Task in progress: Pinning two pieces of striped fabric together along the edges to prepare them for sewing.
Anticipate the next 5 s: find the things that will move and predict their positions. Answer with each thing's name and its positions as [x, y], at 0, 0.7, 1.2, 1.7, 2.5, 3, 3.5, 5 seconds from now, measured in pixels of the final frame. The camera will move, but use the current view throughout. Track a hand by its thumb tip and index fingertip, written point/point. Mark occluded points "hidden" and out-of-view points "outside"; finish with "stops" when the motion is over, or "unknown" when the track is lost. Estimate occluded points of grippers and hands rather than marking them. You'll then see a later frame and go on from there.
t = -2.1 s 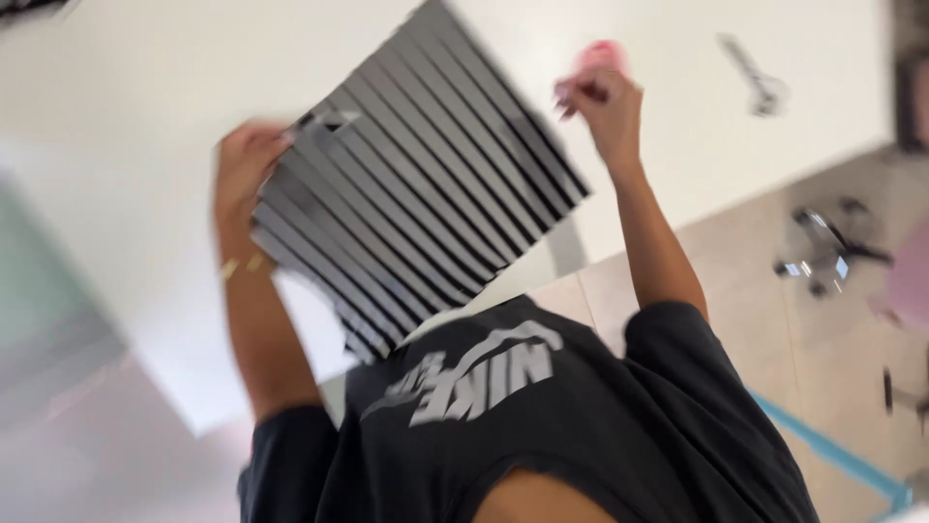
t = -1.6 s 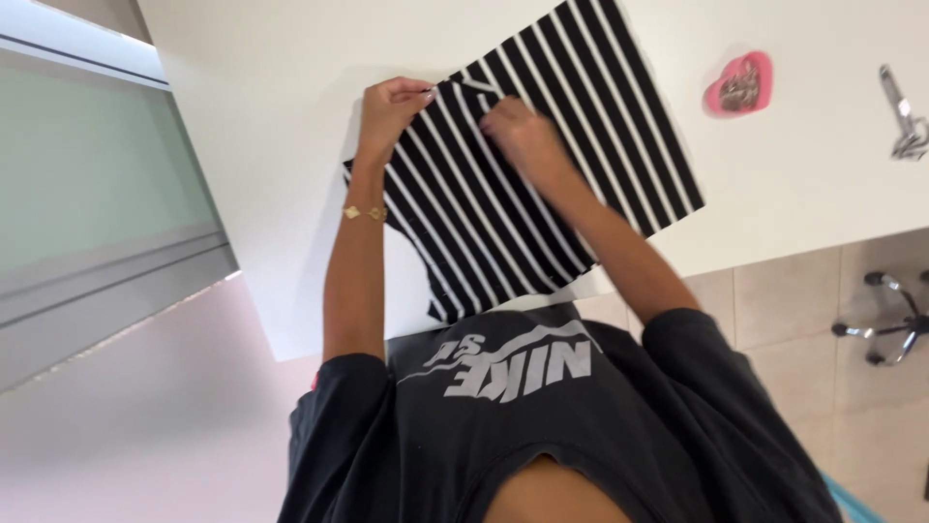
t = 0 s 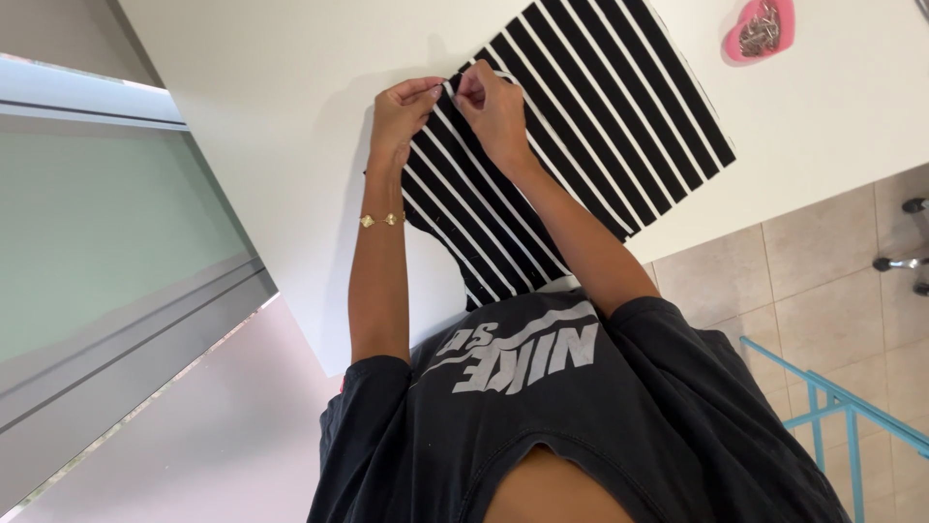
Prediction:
black-and-white striped fabric bodice layers: [552, 148] [557, 138] [563, 133] stops
left hand: [441, 89]/[442, 82] [435, 62]/[436, 90] [445, 113]/[433, 122] [443, 105]/[434, 113] [449, 115]/[444, 109] [445, 113]/[442, 112] [443, 113]/[442, 115] [432, 141]/[414, 147]

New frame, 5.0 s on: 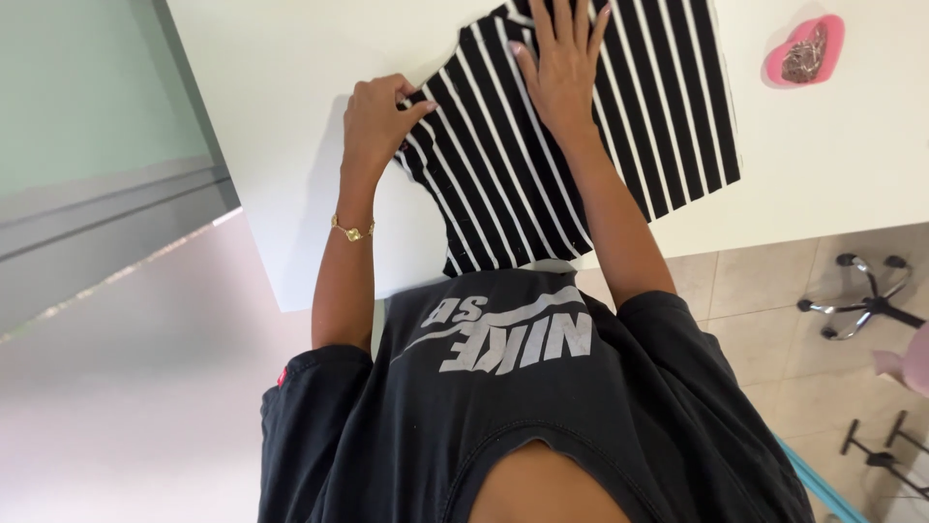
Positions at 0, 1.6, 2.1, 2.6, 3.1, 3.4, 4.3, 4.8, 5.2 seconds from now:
left hand: [436, 102]/[415, 102] [438, 104]/[428, 100] [438, 104]/[431, 102] [438, 107]/[432, 105] [428, 103]/[428, 103] [427, 100]/[427, 99] [423, 98]/[427, 95] [388, 110]/[389, 118] [396, 113]/[389, 106]

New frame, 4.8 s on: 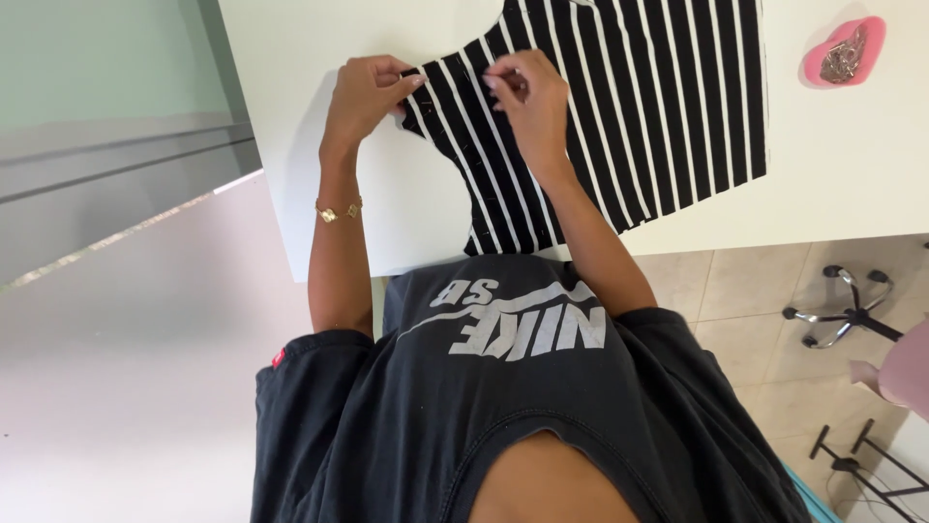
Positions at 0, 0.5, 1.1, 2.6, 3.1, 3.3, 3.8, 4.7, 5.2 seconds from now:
left hand: [423, 75]/[421, 84] [431, 78]/[423, 71] [439, 74]/[424, 69] [431, 69]/[414, 77] [420, 65]/[416, 67] [418, 86]/[408, 86] [415, 90]/[409, 92] [409, 72]/[410, 73] [408, 61]/[403, 69]
right hand: [487, 78]/[487, 77] [425, 82]/[433, 81] [452, 95]/[463, 107] [438, 101]/[450, 103] [436, 95]/[446, 91] [434, 104]/[438, 102] [424, 105]/[433, 106] [414, 88]/[424, 99] [414, 92]/[425, 101]

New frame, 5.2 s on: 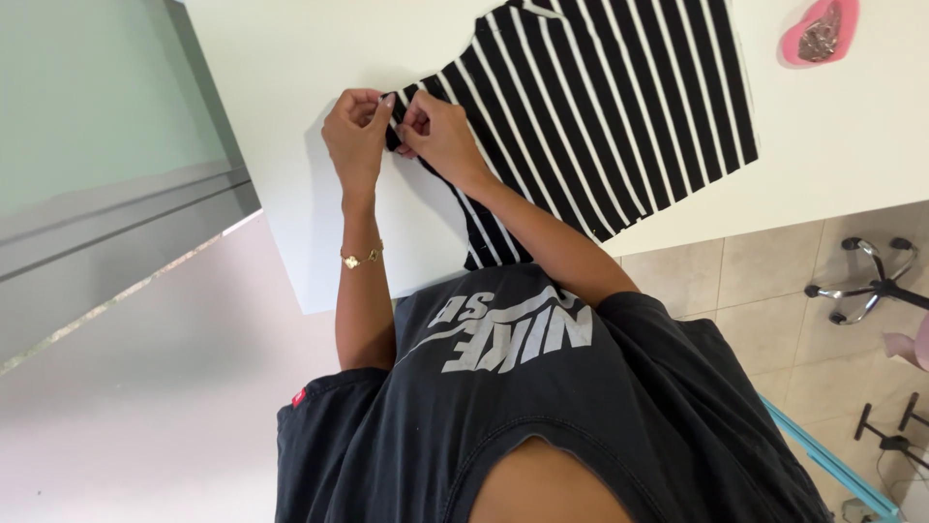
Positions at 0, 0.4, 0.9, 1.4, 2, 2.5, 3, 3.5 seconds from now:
black-and-white striped fabric bodice layers: [584, 119] [583, 121] [562, 119] [557, 123] [559, 71] [571, 68] [560, 112] [548, 136]
left hand: [390, 98]/[385, 105] [388, 103]/[387, 108] [496, 123]/[468, 81] [550, 133]/[505, 101] [566, 89]/[576, 49] [627, 153]/[631, 116] [493, 180]/[498, 178] [456, 97]/[438, 85]
right hand: [398, 126]/[410, 133] [398, 119]/[408, 130] [533, 6]/outside outside [683, 82]/[727, 19] [679, 123]/[682, 80] [649, 174]/[650, 143] [592, 69]/[622, 33]

